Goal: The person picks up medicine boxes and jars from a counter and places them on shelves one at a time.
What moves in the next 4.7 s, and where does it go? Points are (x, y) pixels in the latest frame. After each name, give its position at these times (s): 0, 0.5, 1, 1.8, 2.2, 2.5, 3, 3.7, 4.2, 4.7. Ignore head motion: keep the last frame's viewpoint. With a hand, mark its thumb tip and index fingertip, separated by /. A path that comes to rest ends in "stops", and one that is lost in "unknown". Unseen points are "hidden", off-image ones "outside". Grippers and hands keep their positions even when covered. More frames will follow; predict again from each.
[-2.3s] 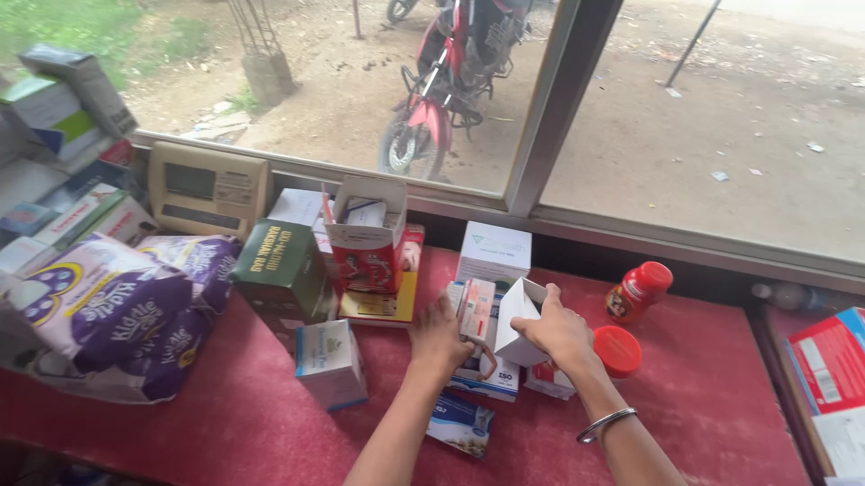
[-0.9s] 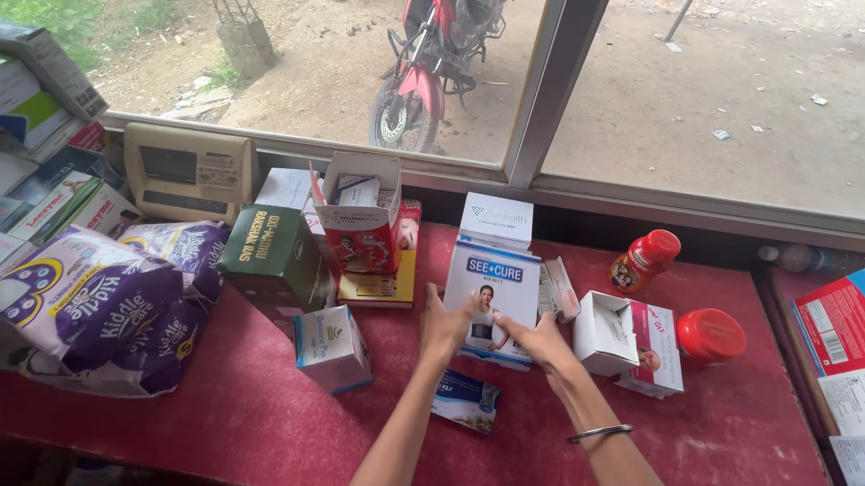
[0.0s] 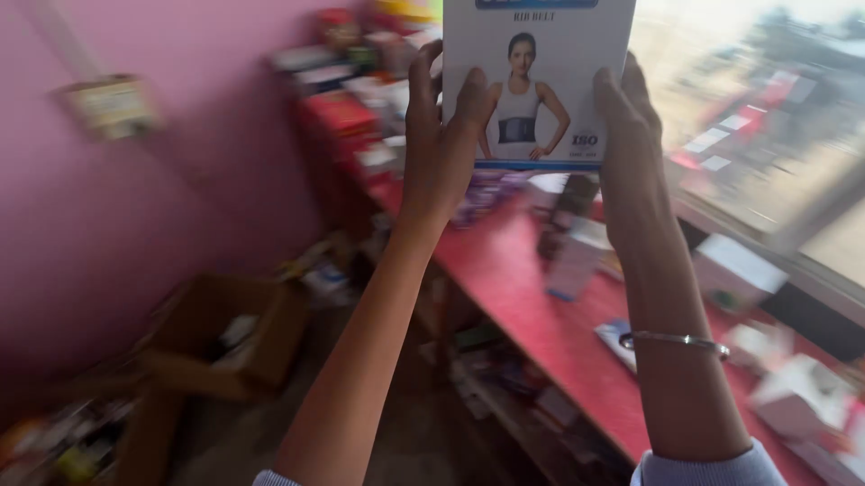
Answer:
white and blue See+Cure rib belt box: (535, 68) outside hidden hidden hidden hidden hidden hidden hidden hidden
left hand: (477, 79)/(449, 41) outside unknown
right hand: (604, 73)/(595, 41) outside unknown

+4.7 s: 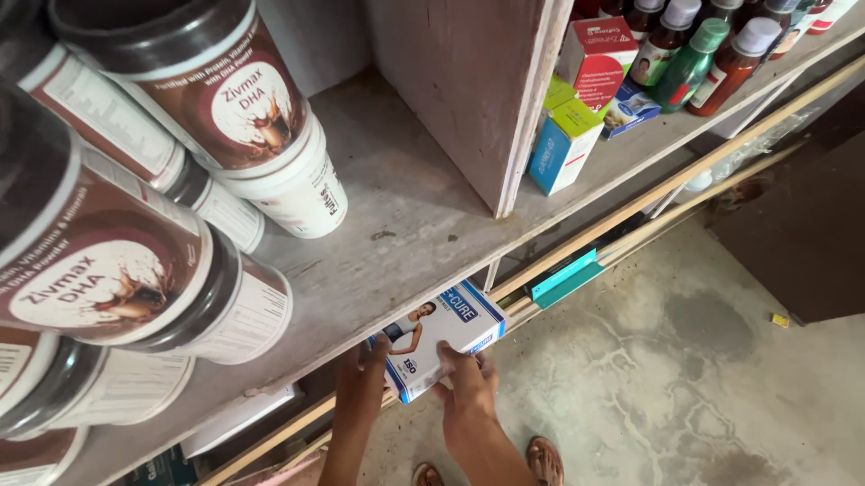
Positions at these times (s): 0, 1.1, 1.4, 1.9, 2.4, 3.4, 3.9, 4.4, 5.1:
white and blue See+Cure rib belt box: (432, 337) (425, 321) (412, 307) (403, 295) (393, 297) (416, 284) (416, 284) (418, 283) (397, 278)
left hand: (384, 337)/(378, 329) (353, 259)/(341, 251) (377, 261)/(366, 252) (377, 243)/(373, 244) (315, 250)/(310, 247) (338, 295)/(334, 294) (337, 293)/(333, 292) (344, 285)/(338, 282) (393, 250)/(383, 249)
right hand: (446, 347)/(461, 343) (408, 277)/(439, 291) (406, 280)/(438, 294) (398, 292)/(432, 303) (394, 299)/(434, 304) (399, 262)/(427, 272) (387, 279)/(390, 248) (384, 294)/(390, 269) (417, 285)/(409, 271)

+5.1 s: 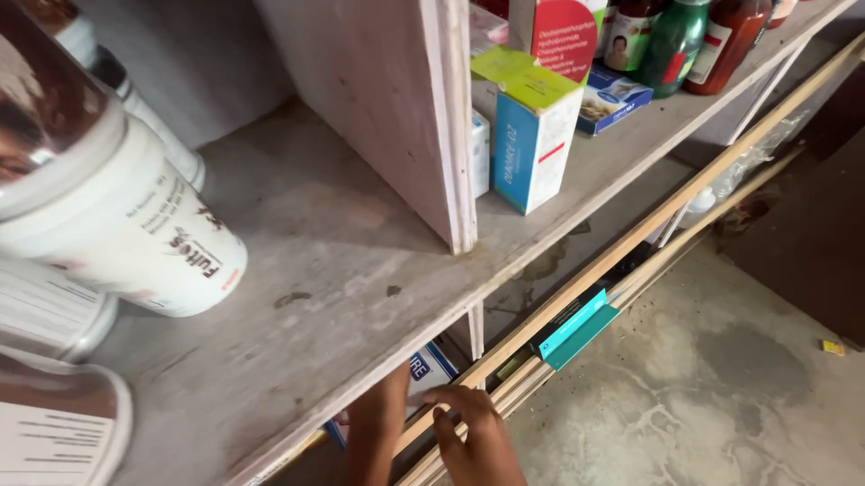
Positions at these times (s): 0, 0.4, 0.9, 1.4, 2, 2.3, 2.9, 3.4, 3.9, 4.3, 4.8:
white and blue See+Cure rib belt box: (412, 385) (394, 385) (416, 354) (380, 467) (380, 467) hidden hidden hidden hidden hidden hidden
left hand: (405, 352)/(392, 348) (380, 330)/(369, 320) (401, 308)/(395, 303) (428, 397)/(432, 360) unknown
right hand: (440, 415)/(428, 391) (431, 429)/(419, 415) (442, 364)/(432, 339) (550, 358)/(489, 327) unknown

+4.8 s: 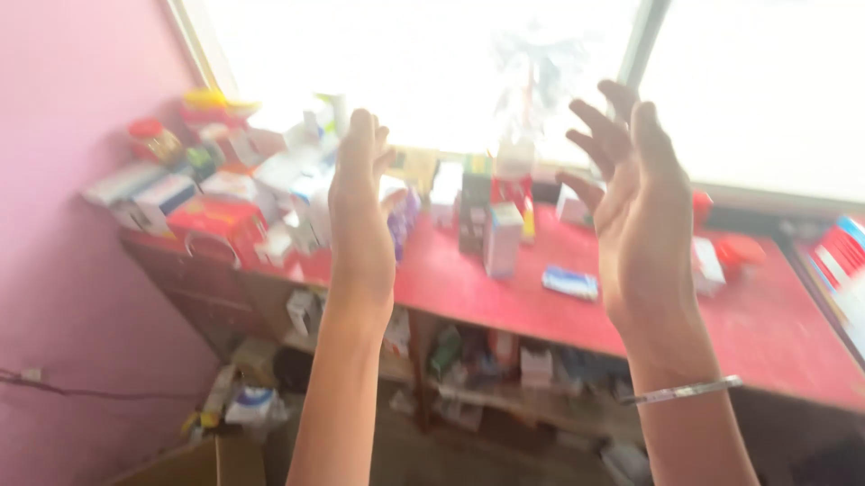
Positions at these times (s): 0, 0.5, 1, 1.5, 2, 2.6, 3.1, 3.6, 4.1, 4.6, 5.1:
white Zivhealth Cefuroziv box: (573, 203) (573, 203) (573, 203) (573, 203) (573, 203) (568, 201) (571, 205) (582, 164) (573, 98) (351, 182) hidden
small upright white box with light blue edges: (503, 240) (503, 240) (503, 240) (516, 169) (498, 218) (497, 218) (497, 218) (497, 218) (497, 218) hidden hidden
left hand: (359, 146)/(363, 113) (388, 114)/(388, 123) (433, 127)/(419, 140) (470, 125)/(445, 128) (517, 179)/(497, 154) (513, 122)/(493, 114) (500, 132)/(480, 122) (531, 114)/(502, 119) (552, 93)/(537, 111) (333, 185)/(245, 173) unknown
right hand: (654, 114)/(604, 85) (555, 101)/(546, 103) (504, 243)/(504, 198) (534, 174)/(523, 144) (502, 230)/(495, 193) (568, 219)/(578, 181) (579, 220)/(588, 189) (599, 185)/(598, 140) (598, 132)/(588, 34) (403, 107)/(343, 111) unknown

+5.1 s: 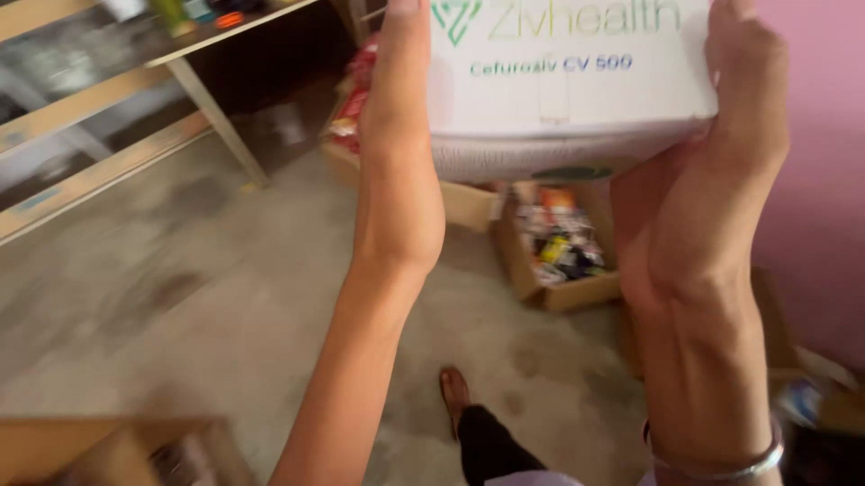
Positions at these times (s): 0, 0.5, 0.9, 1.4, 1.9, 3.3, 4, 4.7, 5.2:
white Zivhealth Cefuroziv box: (568, 74) outside outside outside outside outside outside outside outside
left hand: (396, 38)/outside outside outside outside outside outside outside outside outside
right hand: (745, 53)/(652, 14) outside outside outside outside outside outside outside outside

